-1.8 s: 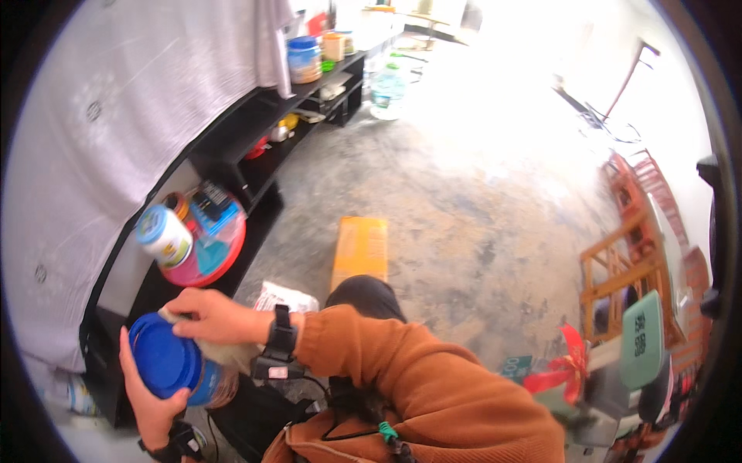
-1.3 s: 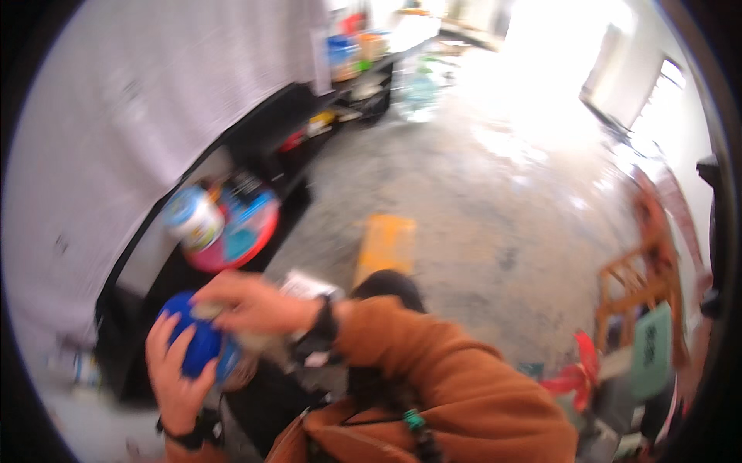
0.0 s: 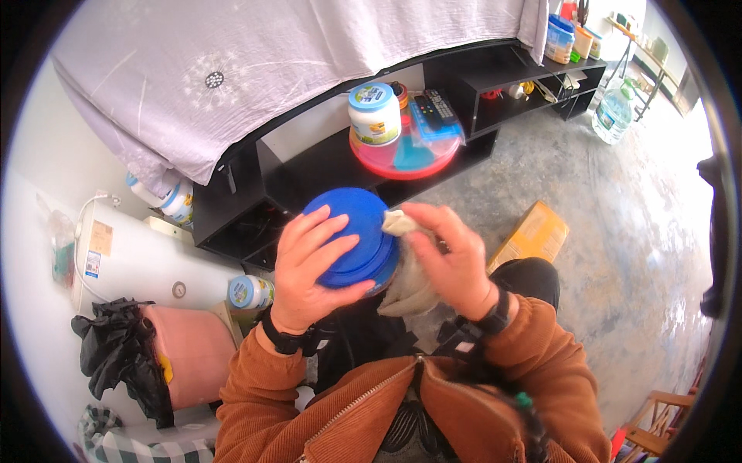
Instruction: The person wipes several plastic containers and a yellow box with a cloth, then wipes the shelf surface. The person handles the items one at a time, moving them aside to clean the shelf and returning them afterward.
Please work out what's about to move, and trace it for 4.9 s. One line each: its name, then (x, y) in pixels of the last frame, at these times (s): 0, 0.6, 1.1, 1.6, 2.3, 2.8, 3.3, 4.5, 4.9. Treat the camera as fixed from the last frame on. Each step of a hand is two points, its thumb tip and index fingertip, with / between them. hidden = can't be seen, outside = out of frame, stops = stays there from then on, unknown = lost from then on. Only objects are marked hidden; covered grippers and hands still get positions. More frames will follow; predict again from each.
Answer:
clear plastic jar with dark blue lid: (352, 243) (303, 196) (337, 198) (336, 236) (366, 221) (404, 199) (546, 202) (553, 233) (548, 217)
beige cleaning cloth: (407, 275) (362, 246) (335, 250) (250, 207) (312, 286) (301, 256) (249, 271) (221, 225) (226, 198)
left hand: (361, 276)/(349, 238) (388, 272)/(353, 197) (310, 261)/(306, 212) (263, 216)/(258, 196) (290, 306)/(296, 253) (281, 254)/(284, 240) (219, 260)/(231, 254) (196, 206)/(196, 205) (205, 199)/(216, 212)
right hand: (412, 238)/(409, 209) (361, 210)/(349, 179) (363, 200)/(345, 189) (353, 256)/(354, 185) (362, 251)/(382, 169) (426, 199)/(449, 156) (545, 197)/(581, 190) (554, 228)/(585, 210) (553, 213)/(580, 190)

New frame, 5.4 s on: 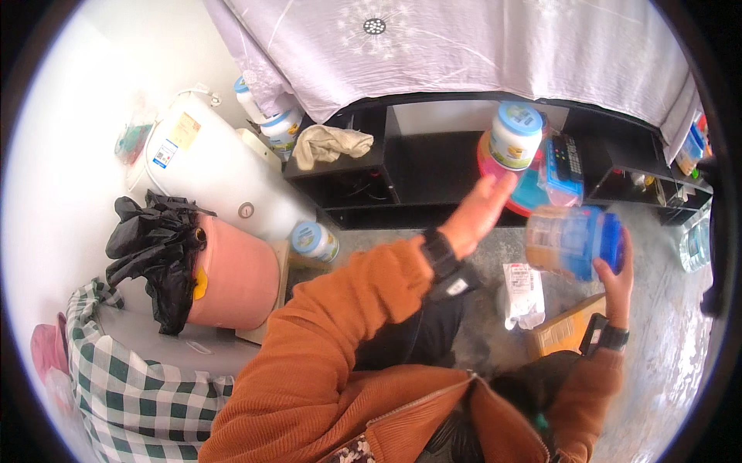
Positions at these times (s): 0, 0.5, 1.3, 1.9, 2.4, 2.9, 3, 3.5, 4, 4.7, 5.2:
clear plastic jar with dark blue lid: (573, 242) (561, 243) (570, 258) (567, 260) (612, 269) (602, 315) stops
beige cleaning cloth: (329, 145) (329, 145) (329, 145) (329, 145) (329, 145) (329, 145) (329, 145) (334, 151) (321, 138) (315, 139) (311, 140)
left hand: (513, 179)/(514, 181) (530, 229)/(522, 214) (513, 209)/(525, 231) (511, 224)/(528, 228) (499, 222)/(497, 205) (335, 173)/(333, 169) (326, 163)/(322, 160) (336, 148)/(325, 147) (325, 159)/(327, 143) (316, 112)/(314, 105) (311, 141)/(310, 129)
right hand: (598, 261)/(622, 228) (580, 258)/(606, 231) (559, 302)/(609, 243) (552, 277)/(604, 249) (625, 274)/(646, 272) (606, 313)/(637, 311) (602, 317)/(635, 312) (594, 303)/(619, 283) (575, 298)/(595, 273) (572, 310)/(588, 284) (562, 298)/(576, 272)

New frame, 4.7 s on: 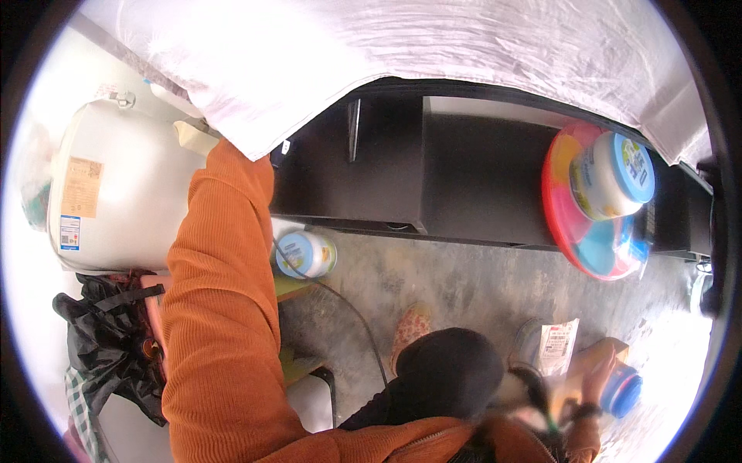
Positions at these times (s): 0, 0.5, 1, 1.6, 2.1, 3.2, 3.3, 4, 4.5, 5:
beige cleaning cloth: (291, 133) (287, 127) (273, 148) (399, 202) (409, 182) (397, 101) (409, 96) (399, 129) (319, 216) (302, 149)
left hand: (294, 77)/(291, 64) (288, 128)/(284, 107) (274, 165)/(277, 143) (407, 233)/(422, 207) (407, 211)/(428, 173) (410, 128)/(401, 96) (403, 116)/(399, 86) (368, 165)/(387, 154) (242, 216)/(245, 210) (310, 171)/(309, 142)
right hand: (590, 364)/(614, 343) (586, 354)/(608, 329) (581, 350)/(601, 325) (568, 342)/(589, 316) (574, 352)/(596, 326) (572, 354)/(591, 327) (572, 353)/(591, 326) (568, 356)/(582, 334) stops

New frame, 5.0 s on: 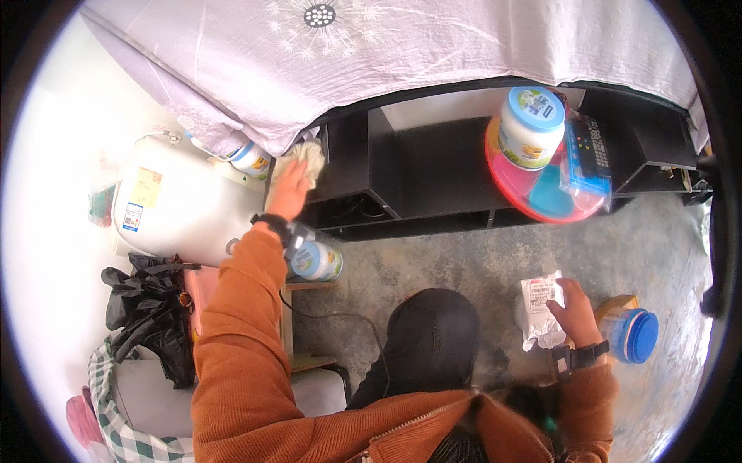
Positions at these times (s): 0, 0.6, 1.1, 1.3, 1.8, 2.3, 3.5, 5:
beige cleaning cloth: (299, 166) (312, 151) (322, 140) (304, 153) (351, 242) (347, 228) (480, 308) (457, 281)
left hand: (306, 181)/(305, 162) (314, 139)/(315, 136) (312, 157)/(314, 139) (309, 169)/(310, 154) (336, 253)/(338, 241) (336, 226)/(341, 208) (494, 268)/(490, 260) (316, 181)/(334, 171)
right hand: (551, 304)/(560, 282) (554, 312)/(561, 289) (551, 307)/(558, 285) (553, 306)/(560, 284) (547, 307)/(554, 284) (549, 315)/(558, 295) (489, 296)/(489, 267) (453, 271)/(449, 261)

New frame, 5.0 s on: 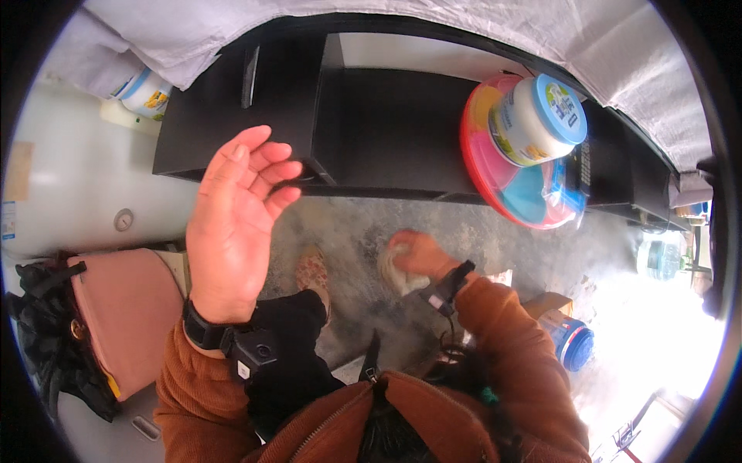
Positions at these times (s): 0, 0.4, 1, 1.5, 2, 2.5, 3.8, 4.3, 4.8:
beige cleaning cloth: (399, 267) (388, 125) (422, 100) (354, 189) (377, 206) (278, 90) (386, 242) (403, 263) hidden
left hand: (228, 153)/(262, 131) (216, 161)/(249, 140) (230, 160)/(268, 139) (239, 153)/(257, 139) (153, 186)/(168, 161) (143, 185)/(156, 161) (164, 156)/(174, 143) (139, 199)/(153, 165) (133, 202)/(156, 169)
right hand: (396, 255)/(391, 242) (385, 155)/(382, 132) (423, 135)/(431, 114) (365, 226)/(354, 215) (402, 186)/(393, 177) (276, 109)/(275, 80) (397, 240)/(399, 237) (414, 241)/(417, 233) (399, 193)/(416, 186)

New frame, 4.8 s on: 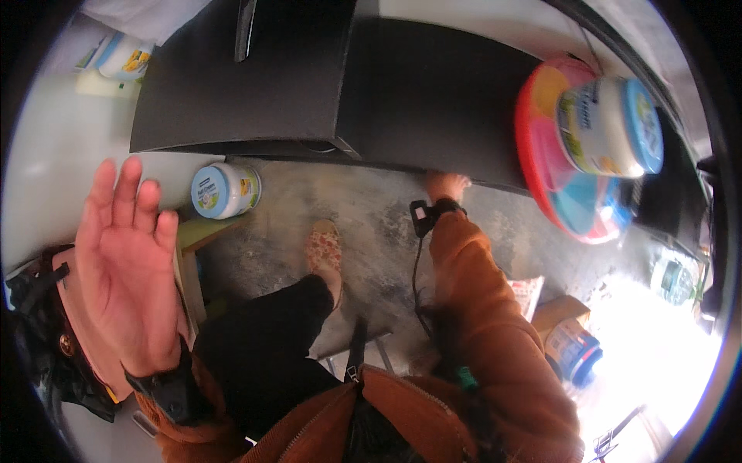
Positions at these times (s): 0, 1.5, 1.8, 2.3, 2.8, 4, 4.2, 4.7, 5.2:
beige cleaning cloth: hidden hidden hidden (297, 184) (426, 181) (532, 267) (541, 282) (509, 277) (490, 260)
left hand: (86, 216)/(115, 161) (87, 238)/(99, 206) (83, 241)/(94, 207) (90, 224)/(104, 178) (127, 187)/(164, 138) (470, 177)/(466, 174) (509, 223)/(502, 205) (537, 256)/(531, 227) (511, 219)/(509, 206)
right hand: (429, 167)/(448, 161) (471, 190)/(479, 180) (388, 169)/(390, 156) (317, 172)/(312, 165) (442, 188)/(446, 179) (592, 249)/(563, 224) (614, 258)/(586, 228) (547, 214)/(540, 195) (545, 253)/(506, 216)

